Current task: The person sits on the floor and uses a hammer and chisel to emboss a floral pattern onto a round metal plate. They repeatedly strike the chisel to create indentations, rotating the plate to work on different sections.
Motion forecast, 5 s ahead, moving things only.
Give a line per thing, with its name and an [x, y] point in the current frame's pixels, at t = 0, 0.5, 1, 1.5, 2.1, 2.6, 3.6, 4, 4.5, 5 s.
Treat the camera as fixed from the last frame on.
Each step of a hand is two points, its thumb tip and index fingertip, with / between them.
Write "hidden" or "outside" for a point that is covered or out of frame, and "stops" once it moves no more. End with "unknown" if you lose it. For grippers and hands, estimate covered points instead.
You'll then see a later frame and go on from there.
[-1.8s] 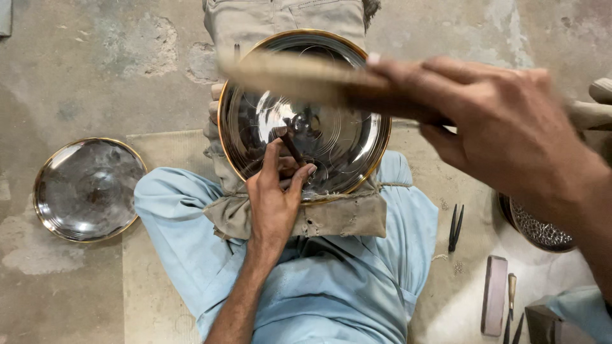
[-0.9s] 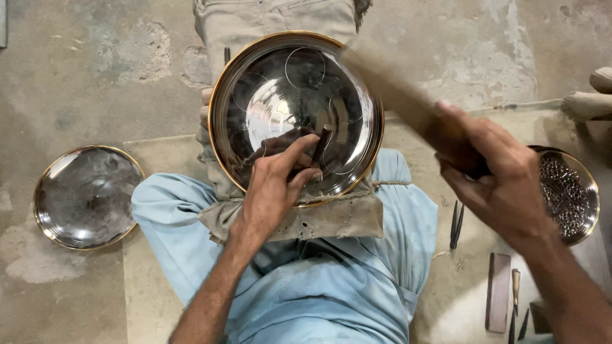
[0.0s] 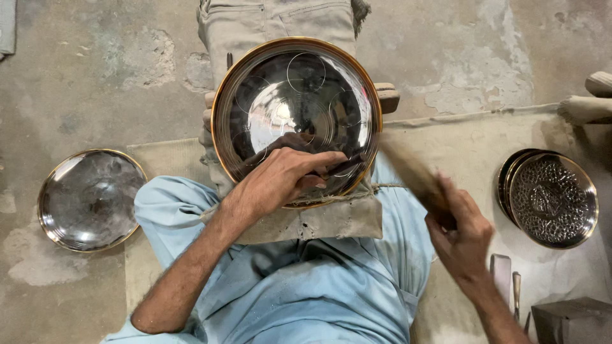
long wooden mallet stick: [421, 183] [463, 231] [474, 173] [450, 214] [415, 251] [403, 246] [465, 159] [416, 142] [406, 124] [400, 111]
small dark metal chisel: [339, 169] [350, 186] [329, 153] [352, 184] [348, 194] [350, 196] [333, 156] [315, 142] [297, 144] [281, 152]
left hand: [323, 185]/[347, 152] [318, 190]/[354, 171] [314, 174]/[330, 136] [321, 184]/[356, 172] [318, 176]/[354, 179] [318, 180]/[353, 181] [314, 172]/[330, 141] [307, 168]/[308, 130] [298, 164]/[292, 132] [299, 167]/[277, 141]
right hand: [425, 210]/[444, 173] [424, 223]/[438, 207] [416, 214]/[443, 190] [404, 242]/[417, 234] [366, 265]/[386, 263] [372, 267]/[391, 260] [421, 205]/[450, 165] [436, 176]/[432, 125] [430, 134]/[400, 97] [411, 113]/[367, 85]

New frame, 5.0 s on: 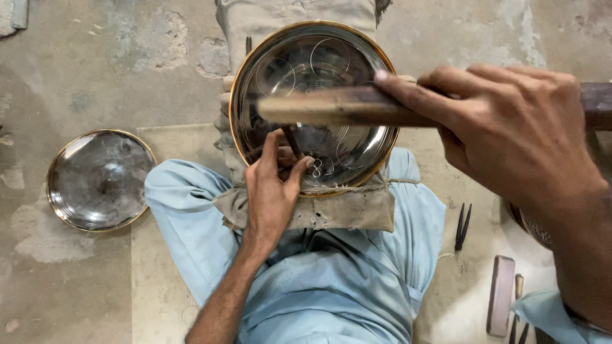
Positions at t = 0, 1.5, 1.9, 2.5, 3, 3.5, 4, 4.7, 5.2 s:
long wooden mallet stick: [421, 107] [420, 192] [414, 220] [439, 208] [416, 223] [443, 202] [436, 178] [437, 122] [444, 120]
small dark metal chisel: [293, 143] [354, 163] [357, 182] [370, 178] [368, 183] [364, 165] [338, 143] [316, 140] [320, 137]
left hand: [310, 159]/[289, 132] [330, 176]/[359, 152] [331, 173]/[365, 166] [338, 173]/[374, 163] [334, 166]/[373, 168] [333, 167]/[367, 152] [327, 161]/[342, 127] [325, 158]/[312, 123] [324, 158]/[317, 126]
right hand: [431, 109]/[390, 78] [428, 219]/[441, 202] [418, 232]/[429, 219] [401, 241]/[418, 232] [400, 244]/[414, 244] [419, 228]/[433, 224] [431, 216]/[452, 198] [464, 138]/[439, 86] [460, 137]/[436, 91]

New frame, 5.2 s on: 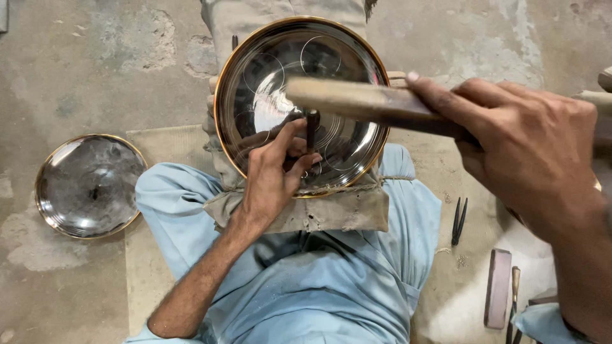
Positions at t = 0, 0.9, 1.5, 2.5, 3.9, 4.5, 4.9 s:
long wooden mallet stick: [435, 115] [422, 158] [425, 205] [420, 66] [423, 150] [418, 90] [407, 89]
small dark metal chisel: [311, 134] [346, 149] [359, 177] [251, 132] [334, 141] [295, 130] [286, 131]
left hand: [316, 156]/[307, 123] [324, 169]/[346, 135] [324, 169]/[362, 160] [265, 160]/[247, 118] [315, 164]/[333, 130] [302, 153]/[290, 118] [301, 151]/[285, 120]
right hand: [452, 131]/[427, 85] [441, 183]/[453, 146] [425, 209]/[436, 194] [383, 105]/[409, 85] [438, 170]/[441, 131] [434, 117]/[419, 67] [426, 106]/[394, 56]

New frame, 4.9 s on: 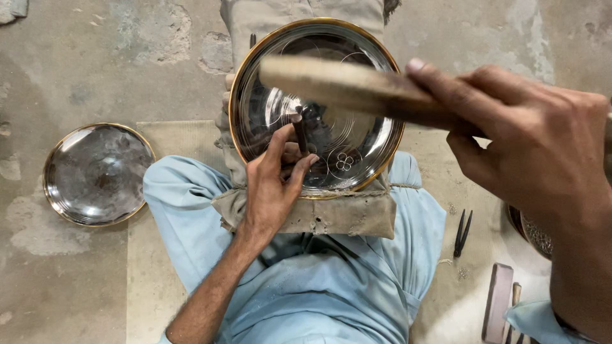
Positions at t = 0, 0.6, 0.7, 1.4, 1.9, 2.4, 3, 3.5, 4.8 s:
long wooden mallet stick: [430, 105] [436, 142] [447, 138] [469, 198] [452, 202] [409, 196] [468, 147] [430, 94] [419, 90]
small dark metal chisel: [301, 137] [330, 138] [336, 141] [350, 149] [360, 163] [361, 168] [344, 140] [321, 130] [294, 132]
left hand: [314, 157]/[301, 126] [322, 160]/[326, 124] [324, 163]/[335, 127] [333, 163]/[360, 135] [331, 166]/[366, 151] [330, 159]/[367, 151] [324, 154]/[345, 124] [316, 151]/[314, 114] [312, 146]/[295, 122]
right hand: [447, 123]/[420, 72] [456, 161]/[445, 114] [452, 169]/[463, 123] [398, 225]/[408, 219] [406, 219]/[427, 209] [406, 217]/[422, 210] [432, 186]/[454, 164] [447, 135]/[442, 72] [442, 100]/[410, 56]

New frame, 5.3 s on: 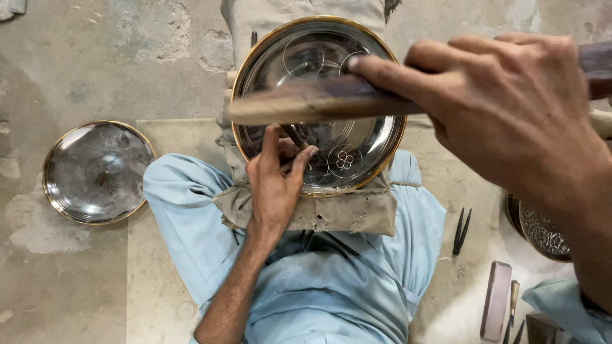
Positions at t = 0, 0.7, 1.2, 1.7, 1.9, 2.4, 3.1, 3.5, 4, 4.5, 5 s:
long wooden mallet stick: [421, 92] [405, 76] [410, 88] [432, 124] [427, 135] [424, 155] [438, 131] [425, 88] [419, 122] [430, 125] [429, 133]
small dark metal chisel: [294, 137] [300, 134] [317, 135] [327, 136] [335, 140] [356, 150] [317, 128] [323, 138] [340, 139] [345, 140] [340, 141]
left hand: [314, 150]/[289, 120] [316, 153]/[300, 122] [322, 156]/[313, 121] [324, 158]/[322, 118] [328, 159]/[334, 123] [329, 169]/[359, 136] [316, 154]/[314, 110] [323, 165]/[323, 121] [329, 162]/[336, 123] [330, 164]/[341, 126] [328, 163]/[334, 125]
right hand: [424, 93]/[379, 69] [435, 103]/[421, 38] [434, 124]/[421, 74] [459, 140]/[448, 100] [453, 154]/[450, 116] [442, 186]/[456, 158] [406, 170]/[421, 153] [396, 133]/[413, 115] [430, 163]/[444, 113] [447, 162]/[444, 117] [445, 153]/[441, 109]

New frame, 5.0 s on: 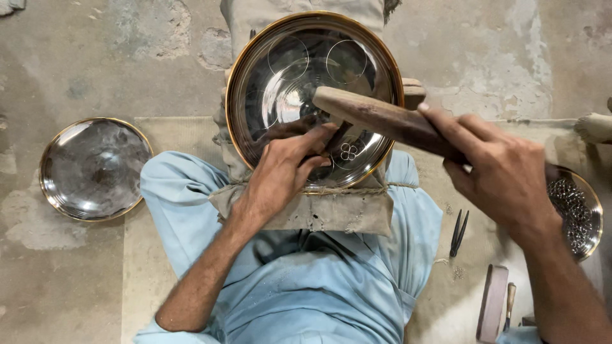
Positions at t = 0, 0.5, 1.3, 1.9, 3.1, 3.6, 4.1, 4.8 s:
long wooden mallet stick: [426, 132] [426, 105] [445, 100] [430, 95] [452, 136] [448, 175] [474, 213] [471, 250]
small dark metal chisel: [337, 139] [312, 136] [299, 137] [299, 142] [336, 139] [357, 157] [365, 176] [361, 161]
left hand: [325, 161]/[331, 123] [315, 157]/[308, 120] [316, 156]/[295, 124] [319, 159]/[295, 128] [331, 165]/[332, 126] [335, 175]/[361, 141] [335, 182]/[375, 160] [334, 172]/[366, 150]
right hand: [441, 152]/[438, 107] [433, 113]/[397, 73] [455, 109]/[407, 69] [434, 103]/[389, 76] [465, 161]/[451, 113] [445, 201]/[473, 160] [435, 225]/[448, 211] [396, 240]/[406, 234]

